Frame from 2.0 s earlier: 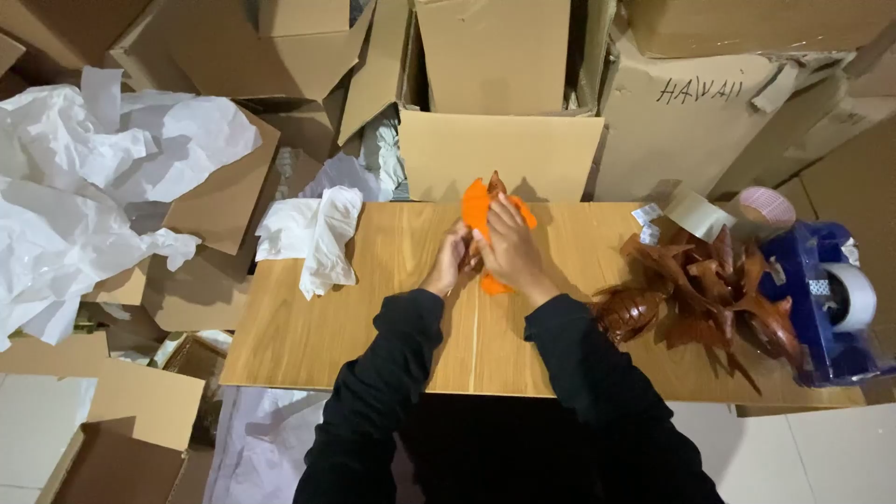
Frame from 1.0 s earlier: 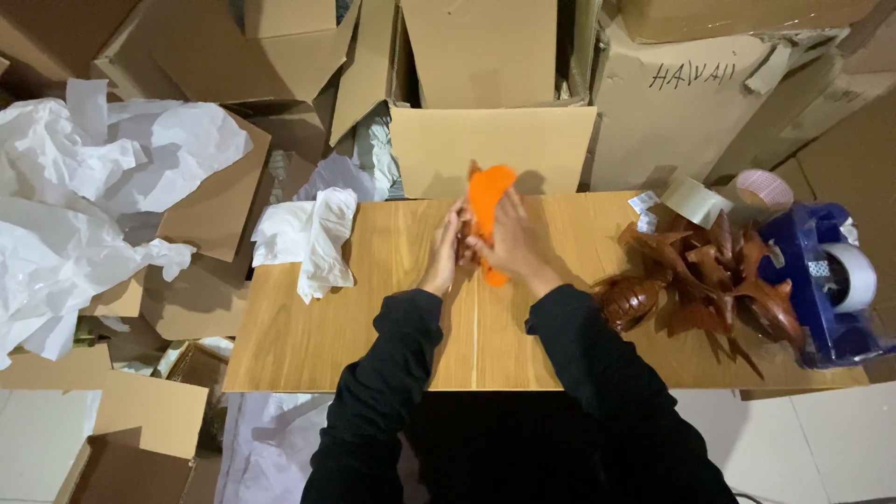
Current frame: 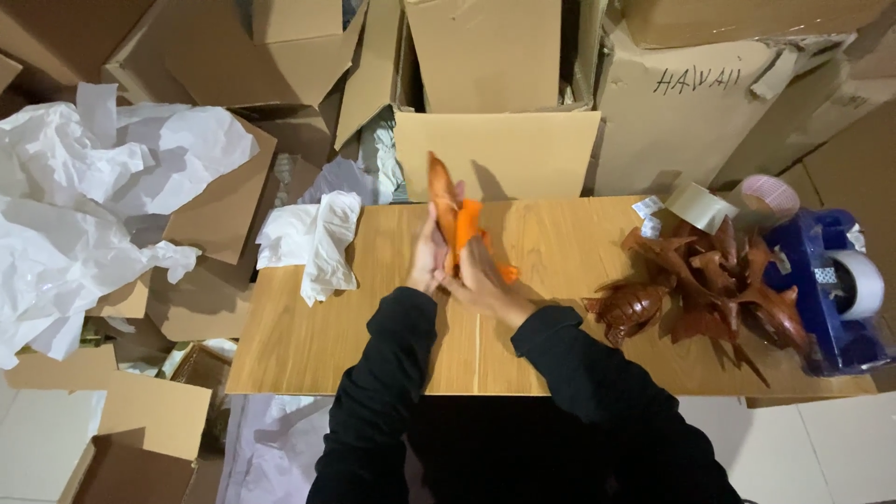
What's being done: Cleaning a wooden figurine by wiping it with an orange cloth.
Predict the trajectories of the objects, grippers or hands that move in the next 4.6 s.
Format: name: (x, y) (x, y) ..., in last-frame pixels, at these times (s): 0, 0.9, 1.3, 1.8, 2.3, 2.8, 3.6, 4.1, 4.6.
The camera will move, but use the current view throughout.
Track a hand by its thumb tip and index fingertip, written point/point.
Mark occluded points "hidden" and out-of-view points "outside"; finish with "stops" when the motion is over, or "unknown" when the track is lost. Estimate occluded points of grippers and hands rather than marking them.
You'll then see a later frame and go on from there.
wooden dolphin figurine: (445, 210) (439, 212) (414, 219) (422, 223) (424, 230) (418, 234) (467, 273) (460, 262) (438, 237)
orange cloth: (469, 230) (466, 247) (472, 243) (483, 231) (455, 259) (499, 235) (484, 238) (505, 230) (455, 258)
left hand: (437, 192)/(464, 186) (423, 195)/(446, 186) (382, 195)/(403, 190) (390, 195)/(406, 193) (394, 202)/(417, 205) (392, 205)/(417, 201) (484, 236)/(494, 250) (465, 232)/(470, 210) (436, 219)/(440, 208)
right hand: (435, 277)/(451, 266) (444, 253)/(454, 248) (450, 245)/(464, 248) (486, 224)/(497, 198) (445, 255)/(457, 259) (499, 203)/(501, 187) (490, 227)/(489, 238) (531, 192)/(526, 193) (441, 246)/(444, 229)

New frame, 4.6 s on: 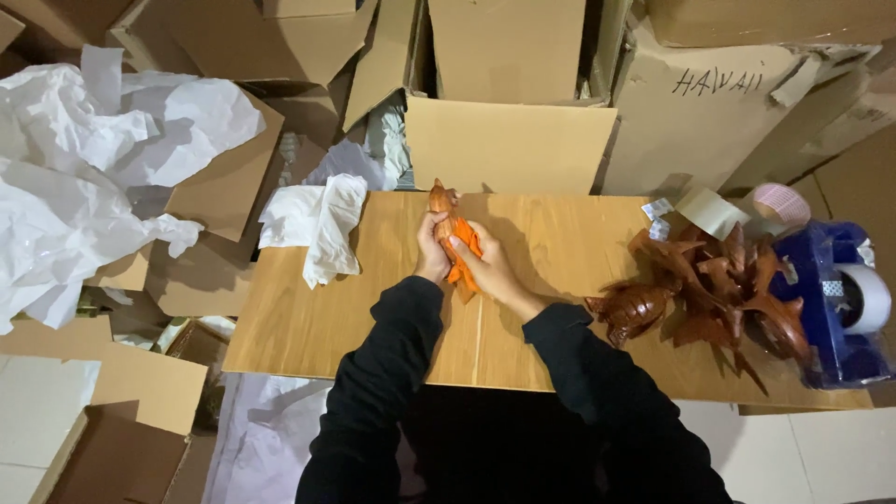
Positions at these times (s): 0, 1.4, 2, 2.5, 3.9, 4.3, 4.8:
wooden dolphin figurine: (445, 227) (429, 217) (448, 221) (450, 230) (473, 268) (478, 270) (455, 236)
orange cloth: (463, 249) (509, 208) (466, 246) (486, 219) (504, 251) (514, 244) (468, 239)
left hand: (445, 208)/(449, 197) (396, 182)/(399, 190) (432, 190)/(437, 185) (438, 183)/(421, 182) (492, 255)/(494, 226) (507, 252)/(511, 225) (457, 188)/(437, 195)
right hand: (450, 236)/(454, 218) (528, 204)/(527, 191) (451, 243)/(458, 252) (492, 210)/(506, 213) (488, 200)/(483, 206) (514, 195)/(518, 191) (465, 231)/(461, 206)

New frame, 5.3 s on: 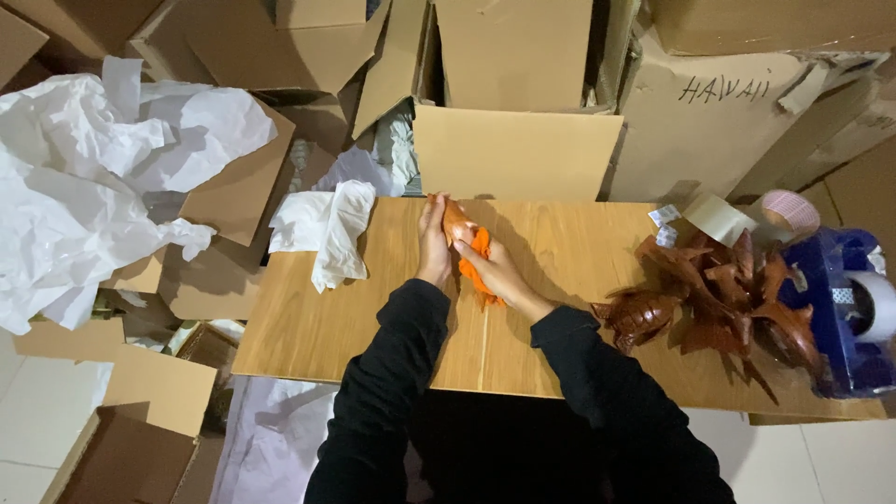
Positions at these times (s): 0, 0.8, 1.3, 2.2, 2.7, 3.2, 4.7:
wooden dolphin figurine: (458, 231) (450, 226) (444, 232) (431, 233) stops
orange cloth: (476, 259) (477, 266) (475, 270) (470, 267) (498, 242) (476, 256) (472, 261)
left hand: (443, 195)/(448, 192) (448, 195)/(442, 184) (439, 203)/(432, 191) (412, 202)/(409, 189) (403, 203)/(400, 198) (413, 200)/(405, 200) (412, 200)/(405, 199)
right hand: (456, 242)/(461, 229) (457, 261)/(467, 239) (453, 268)/(457, 265) (446, 261)/(469, 271) (508, 205)/(510, 219) (486, 237)/(475, 228) (471, 251)/(462, 246)

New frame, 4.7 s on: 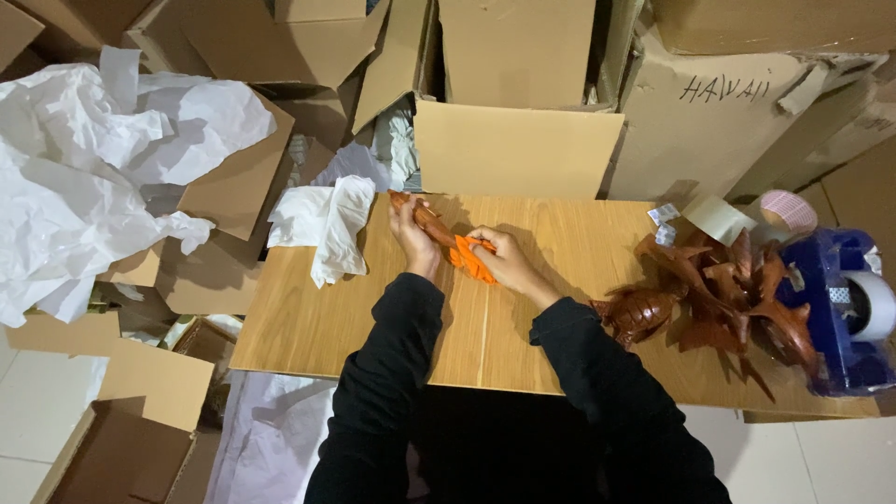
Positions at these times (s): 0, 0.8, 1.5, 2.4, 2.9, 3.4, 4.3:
orange cloth: (472, 258) (470, 258) (470, 258) (469, 258) (470, 259) (469, 260) (505, 252)

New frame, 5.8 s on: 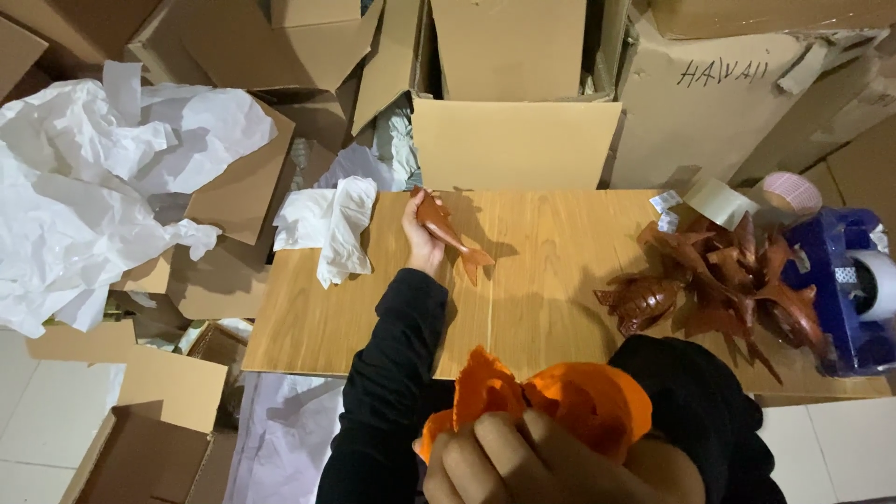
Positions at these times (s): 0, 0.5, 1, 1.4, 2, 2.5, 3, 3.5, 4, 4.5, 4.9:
wooden dolphin figurine: (445, 230) (445, 230) (442, 229) (437, 226) (443, 231) (437, 225) (463, 205) (469, 200) (470, 200) (457, 199) (448, 217)
orange cloth: hidden hidden (533, 297) (499, 218) (469, 237) (464, 247) (481, 244) (485, 246) (486, 243) (477, 243) (481, 251)
left hand: (421, 193)/(427, 193) (422, 192)/(428, 192) (420, 193)/(426, 197) (422, 192)/(428, 192) (429, 196)/(435, 196) (424, 195)/(421, 190) (506, 237)/(452, 169) (502, 251)/(472, 176) (469, 219)/(460, 181) (434, 193)/(440, 180) (429, 194)/(437, 190)

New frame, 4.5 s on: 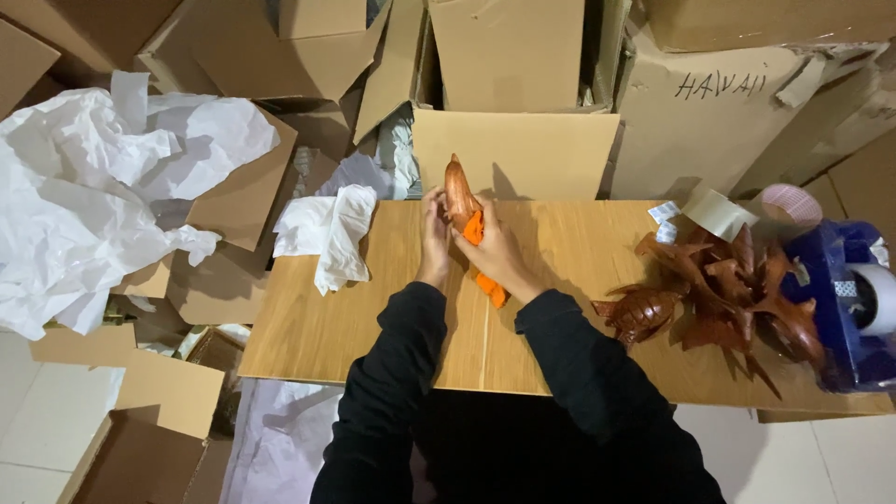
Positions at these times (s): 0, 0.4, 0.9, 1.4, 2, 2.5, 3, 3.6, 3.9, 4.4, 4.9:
wooden dolphin figurine: (459, 206) (451, 223) (464, 228) (455, 229) (455, 233) (469, 256) (474, 257) (475, 254) (476, 255) (475, 245) (465, 246)
orange cloth: (479, 249) (483, 257) (479, 207) (474, 235) (493, 231) (463, 199) (498, 229) (501, 231) (504, 234) (492, 221) (471, 216)
left hand: (437, 199)/(443, 187) (432, 200)/(440, 197) (455, 208)/(469, 202) (438, 204)/(439, 196) (443, 205)/(437, 197) (462, 200)/(475, 196) (498, 222)/(497, 209) (491, 214)/(493, 215) (491, 216)/(493, 214) (464, 199)/(477, 200) (458, 194)/(463, 186)
right hand: (454, 236)/(470, 201) (475, 219)/(483, 190) (471, 216)/(480, 207) (459, 230)/(468, 216) (486, 205)/(501, 196) (457, 221)/(449, 200) (481, 194)/(480, 196) (501, 185)/(495, 190) (499, 187)/(493, 199) (492, 189)/(489, 180) (455, 222)/(460, 189)

